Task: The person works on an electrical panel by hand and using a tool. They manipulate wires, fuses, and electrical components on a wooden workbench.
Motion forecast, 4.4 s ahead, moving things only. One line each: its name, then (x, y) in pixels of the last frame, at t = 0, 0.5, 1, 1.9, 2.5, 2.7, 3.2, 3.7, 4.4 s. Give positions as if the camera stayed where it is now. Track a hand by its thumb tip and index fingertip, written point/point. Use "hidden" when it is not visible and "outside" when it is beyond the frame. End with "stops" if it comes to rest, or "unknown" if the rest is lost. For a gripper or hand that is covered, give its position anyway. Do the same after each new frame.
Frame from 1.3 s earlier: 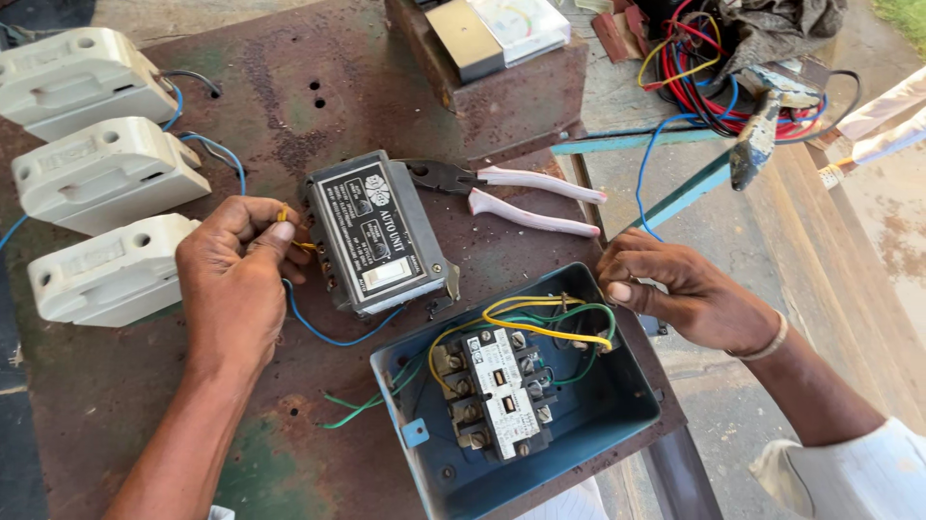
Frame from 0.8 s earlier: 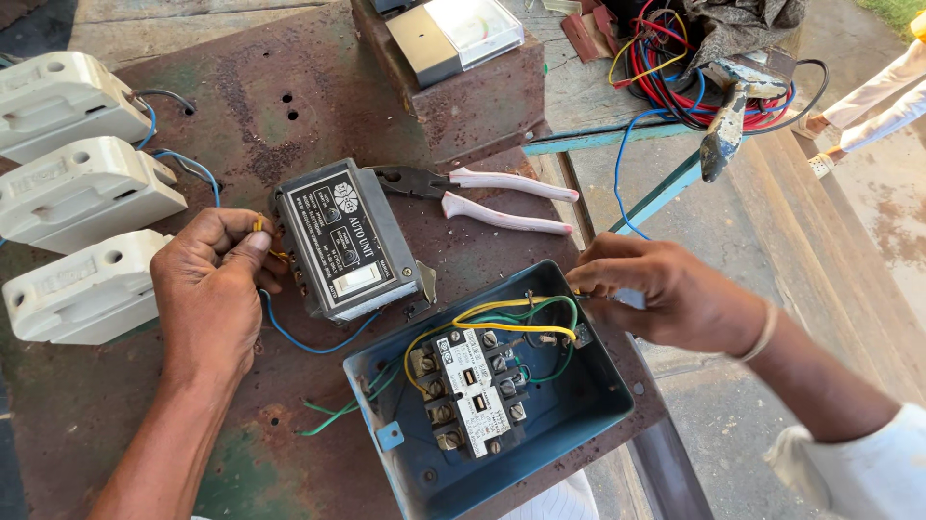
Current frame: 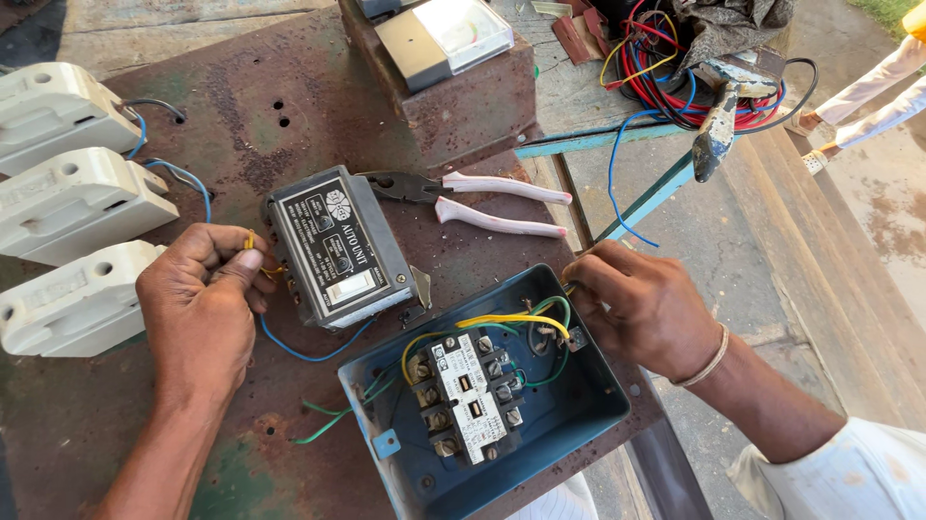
pliers with pink handles: (459, 196) (459, 196) (459, 196) (491, 208) (395, 168) (322, 205) (266, 225) (265, 239) (275, 232)
short yellow wire: (256, 253) (236, 257) (237, 256) (243, 241) (228, 227) (208, 230) hidden hidden hidden
yellow and green contactor wires: (518, 318) (518, 315) (531, 314) (359, 347) stops
left hand: (257, 252)/(263, 245) (235, 255)/(236, 249) (234, 259)/(238, 250) (248, 254)/(250, 237) (233, 238)/(235, 230) (215, 240)/(214, 230) (206, 231)/(209, 232) (209, 230)/(204, 241) (220, 234)/(219, 241)
right hand: (578, 298)/(575, 282) (582, 302)/(566, 279) (578, 308)/(568, 280) (553, 237)/(547, 199) (413, 253)/(398, 210) (334, 263)/(321, 195) (313, 273)/(274, 189) (302, 289)/(273, 219) (308, 278)/(290, 207)

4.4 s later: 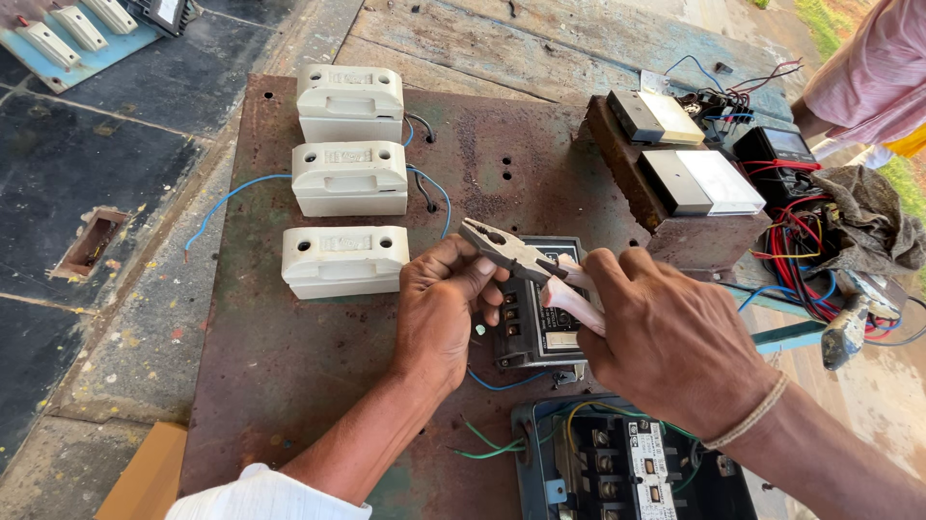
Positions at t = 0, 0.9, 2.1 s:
pliers with pink handles: (554, 280) (562, 288) (580, 300)
left hand: (492, 260)/(496, 266) (498, 261)/(497, 267) (533, 269)/(504, 258)
right hand: (580, 330)/(592, 270) (590, 343)/(595, 287) (486, 244)/(499, 216)

